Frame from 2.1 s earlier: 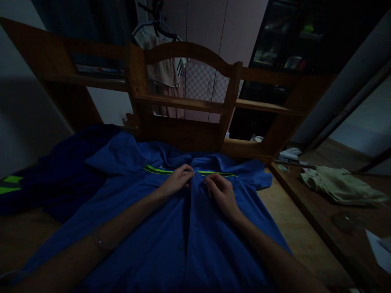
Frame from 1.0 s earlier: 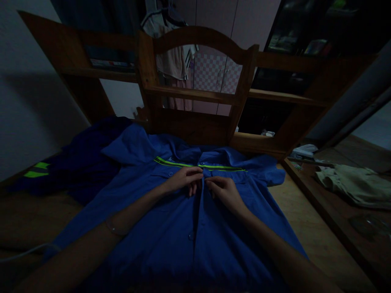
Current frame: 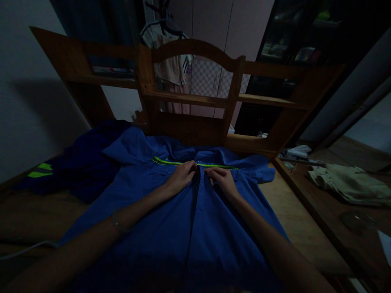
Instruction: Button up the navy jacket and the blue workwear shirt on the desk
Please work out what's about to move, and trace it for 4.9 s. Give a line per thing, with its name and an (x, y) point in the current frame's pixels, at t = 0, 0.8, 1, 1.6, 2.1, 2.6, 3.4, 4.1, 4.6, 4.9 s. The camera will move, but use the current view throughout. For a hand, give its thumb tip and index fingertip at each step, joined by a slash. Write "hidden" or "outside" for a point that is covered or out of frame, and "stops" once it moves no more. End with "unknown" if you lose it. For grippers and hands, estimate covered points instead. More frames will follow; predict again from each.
left hand: (195, 173)/(198, 173) (197, 179)/(198, 180) (196, 173)/(198, 179) (198, 181)/(197, 180) (199, 185)/(196, 180) (196, 184)/(196, 180) stops
right hand: (209, 172)/(205, 173) (200, 181)/(199, 179) (200, 181)/(200, 179) (198, 182)/(200, 178) (198, 181)/(201, 180) (200, 180)/(201, 181) (201, 183)/(199, 180) (201, 183)/(201, 184) stops

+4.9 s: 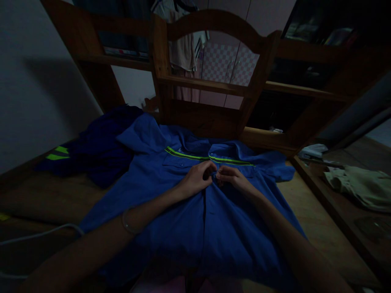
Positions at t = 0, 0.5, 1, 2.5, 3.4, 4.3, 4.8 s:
left hand: (212, 178)/(218, 172) (214, 176)/(213, 170) (214, 174)/(213, 173) (215, 171)/(212, 172) (214, 171)/(213, 171) (166, 175)/(162, 172) (169, 138)/(171, 133)
right hand: (217, 176)/(218, 178) (217, 175)/(217, 177) (217, 174)/(217, 176) (217, 173)/(218, 177) (218, 172)/(218, 174) (266, 187)/(270, 188) (280, 155)/(278, 150)

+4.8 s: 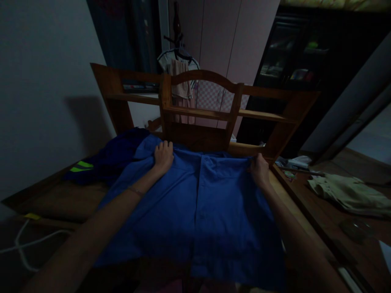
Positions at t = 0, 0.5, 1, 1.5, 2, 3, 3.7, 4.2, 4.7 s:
blue workwear shirt: (197, 203) (198, 198) (196, 199) (197, 196) stops
left hand: (171, 151)/(172, 148) (202, 176)/(196, 180) (205, 172)/(203, 174) (204, 164)/(201, 165) (203, 174)/(202, 177) (203, 182)/(205, 179) (202, 181)/(203, 181) (206, 176)/(207, 174) (207, 173)/(206, 174)
right hand: (253, 161)/(253, 158) (224, 172)/(222, 169) (214, 177)/(212, 177) (208, 183)/(204, 181) (209, 180)/(204, 179) (217, 170)/(213, 170) (208, 179)/(206, 179) (210, 176)/(209, 175) (210, 175)/(209, 175)

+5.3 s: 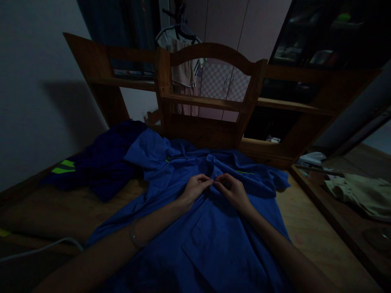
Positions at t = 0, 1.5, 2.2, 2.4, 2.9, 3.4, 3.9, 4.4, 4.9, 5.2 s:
left hand: (215, 181)/(212, 182) (215, 181)/(213, 181) (216, 186)/(215, 180) (216, 187)/(217, 181) (216, 188)/(216, 185) (215, 188)/(214, 185) (211, 189)/(214, 187) (213, 190)/(217, 176) (212, 186)/(217, 181) (213, 184)/(217, 180)
right hand: (217, 183)/(217, 182) (217, 184)/(218, 181) (219, 181)/(218, 182) (219, 182)/(219, 183) (219, 185)/(218, 185) (217, 185)/(216, 185) (217, 188)/(216, 188) (218, 187)/(219, 191) stops

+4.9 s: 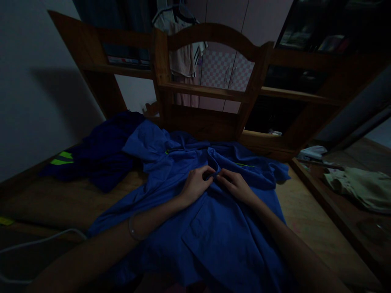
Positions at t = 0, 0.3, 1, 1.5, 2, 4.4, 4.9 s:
blue workwear shirt: (205, 203) (205, 202) (204, 203) (203, 202) (203, 202) (205, 192) (203, 187)
left hand: (212, 178)/(217, 173) (213, 176)/(217, 172) (216, 176)/(217, 171) (216, 175)/(216, 173) (215, 174)/(216, 175) (135, 121)/(137, 116) (181, 131)/(181, 118)
right hand: (220, 177)/(220, 183) (221, 175)/(220, 181) (221, 174)/(220, 178) (221, 174)/(220, 179) (222, 172)/(220, 180) (298, 153)/(297, 152) (258, 154)/(256, 146)

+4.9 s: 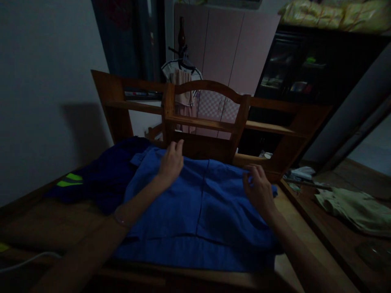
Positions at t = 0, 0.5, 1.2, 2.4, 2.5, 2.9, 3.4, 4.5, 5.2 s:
left hand: (183, 157)/(183, 145) (205, 188)/(203, 185) (211, 192)/(212, 187) (209, 197)/(209, 194) (209, 197)/(210, 194) (207, 196)/(210, 195) (209, 191)/(209, 189) (214, 191)/(212, 190) (213, 194)/(211, 191)
right hand: (246, 176)/(243, 170) (215, 198)/(211, 198) (216, 194)/(210, 191) (226, 186)/(224, 190) (225, 186)/(224, 191) (223, 188)/(220, 192) (220, 190)/(216, 191) (215, 195)/(216, 192) (217, 193)/(216, 193)

